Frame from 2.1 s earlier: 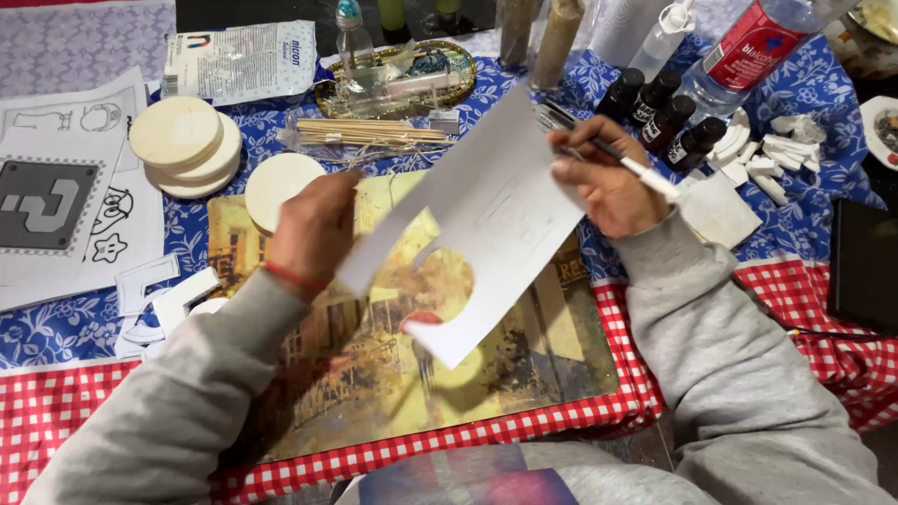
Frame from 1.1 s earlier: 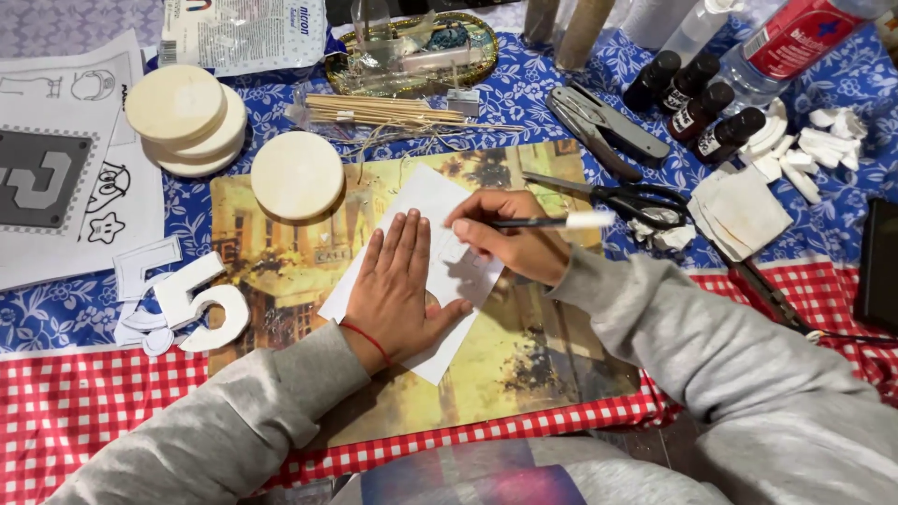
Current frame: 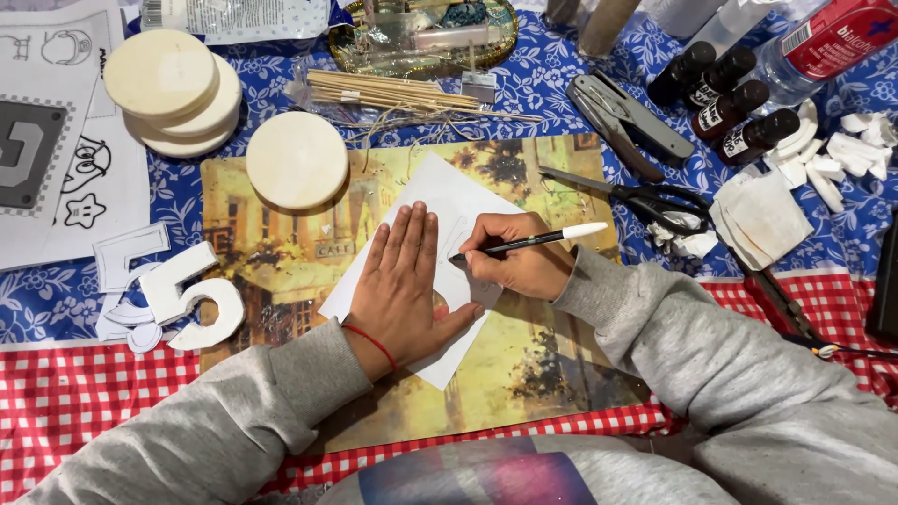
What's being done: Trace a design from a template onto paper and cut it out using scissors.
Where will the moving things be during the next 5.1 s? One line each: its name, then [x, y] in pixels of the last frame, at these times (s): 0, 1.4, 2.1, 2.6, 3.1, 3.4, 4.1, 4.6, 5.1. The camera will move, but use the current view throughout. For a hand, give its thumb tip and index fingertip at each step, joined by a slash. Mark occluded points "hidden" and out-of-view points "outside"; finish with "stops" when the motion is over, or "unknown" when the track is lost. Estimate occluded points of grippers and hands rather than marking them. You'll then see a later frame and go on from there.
black pen with white cap: [529, 241] [533, 246] [542, 239] [540, 239] [545, 235] [575, 212] [545, 206] [548, 204] [563, 200]
right hand: [471, 262]/[470, 260] [473, 252]/[475, 248] [480, 243]/[480, 239] [479, 243]/[481, 241] [483, 237]/[485, 238] [504, 213]/[504, 213] [485, 230]/[482, 226] [487, 228]/[486, 226] [499, 220]/[496, 218]

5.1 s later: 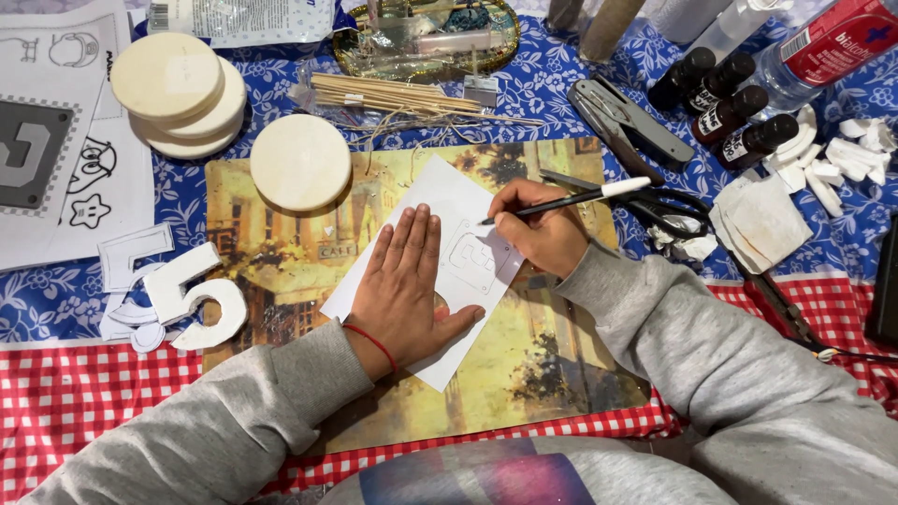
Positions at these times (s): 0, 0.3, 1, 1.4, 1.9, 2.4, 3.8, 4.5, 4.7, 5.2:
right hand: [499, 221]/[497, 219] [498, 227]/[489, 224] [494, 229]/[489, 227] [497, 228]/[494, 228] [500, 231]/[497, 232] [499, 234]/[497, 235] stops

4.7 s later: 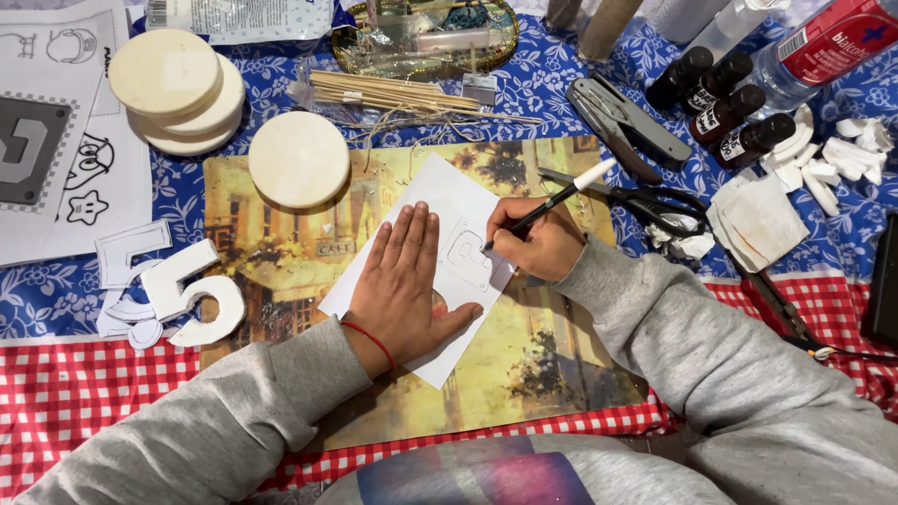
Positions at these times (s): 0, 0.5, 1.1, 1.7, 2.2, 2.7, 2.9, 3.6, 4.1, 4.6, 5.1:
black pen with white cap: [550, 205] [551, 204] [550, 203] [554, 198] [556, 202] [551, 204] [569, 197] [571, 263] [568, 263] [566, 270] [567, 232]
right hand: [495, 239]/[495, 243] [495, 238]/[493, 241] [493, 237]/[493, 239] [498, 226]/[493, 228] [502, 238]/[500, 242] [498, 241]/[497, 246] [512, 227]/[507, 233] [500, 264]/[508, 264] [500, 264]/[507, 263] [497, 271]/[505, 270] [500, 244]/[495, 236]

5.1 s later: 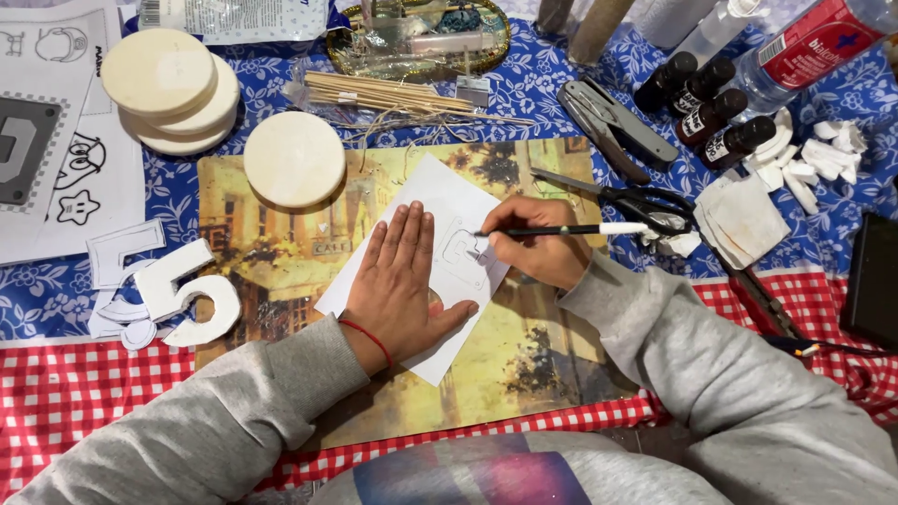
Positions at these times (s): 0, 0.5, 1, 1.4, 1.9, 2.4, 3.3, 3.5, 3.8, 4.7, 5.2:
black pen with white cap: [560, 230] [542, 232] [544, 228] [546, 228] [548, 226] [542, 230] [549, 224] [547, 225] [546, 226] stops
right hand: [494, 242]/[489, 234] [485, 252]/[481, 249] [487, 252]/[483, 249] [491, 253]/[488, 253] [493, 253]/[489, 253] [485, 251]/[482, 248] [487, 239]/[485, 237] stops

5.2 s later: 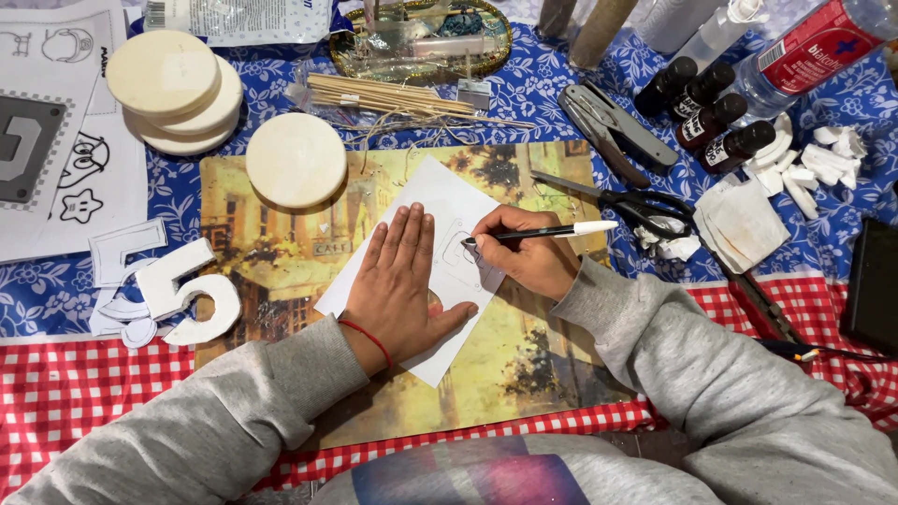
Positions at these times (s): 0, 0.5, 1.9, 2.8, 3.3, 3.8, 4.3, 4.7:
black pen with white cap: [540, 233] [534, 243] [534, 243] [537, 242] [538, 247] [540, 246] [534, 256] [532, 257]
right hand: [479, 243]/[478, 238] [475, 249]/[473, 242] [474, 253]/[471, 247] [479, 253]/[478, 251] [476, 255]/[475, 253] [477, 256]/[476, 253] [473, 261]/[474, 256] [472, 265]/[471, 259]

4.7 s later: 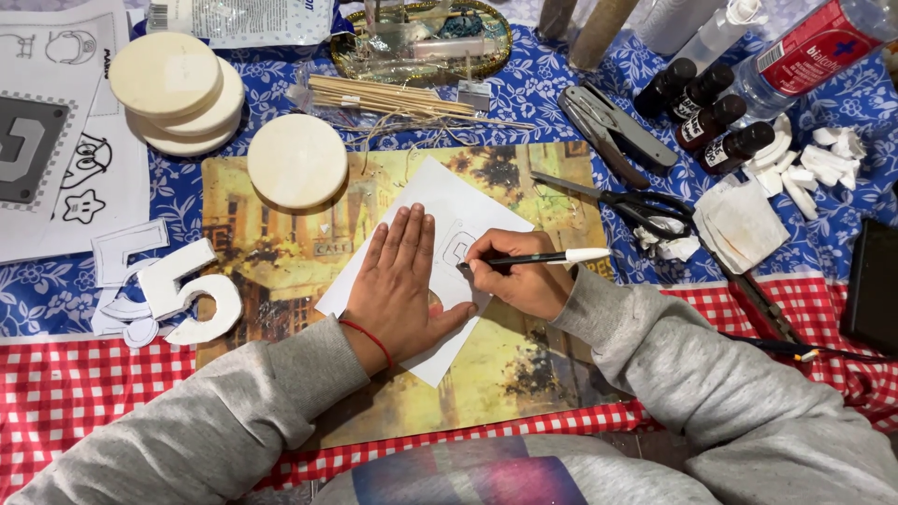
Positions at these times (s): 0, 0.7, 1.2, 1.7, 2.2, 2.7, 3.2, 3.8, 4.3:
black pen with white cap: [533, 260] [522, 241] [518, 243] [520, 242] [526, 239] [525, 237] [518, 240] [581, 210] [564, 255]
right hand: [474, 267]/[473, 261] [469, 257]/[463, 252] [466, 261]/[460, 255] [469, 262]/[462, 257] [474, 262]/[471, 262] [473, 261]/[468, 260] [464, 259]/[460, 254] [518, 208]/[512, 211] [499, 265]/[498, 257]

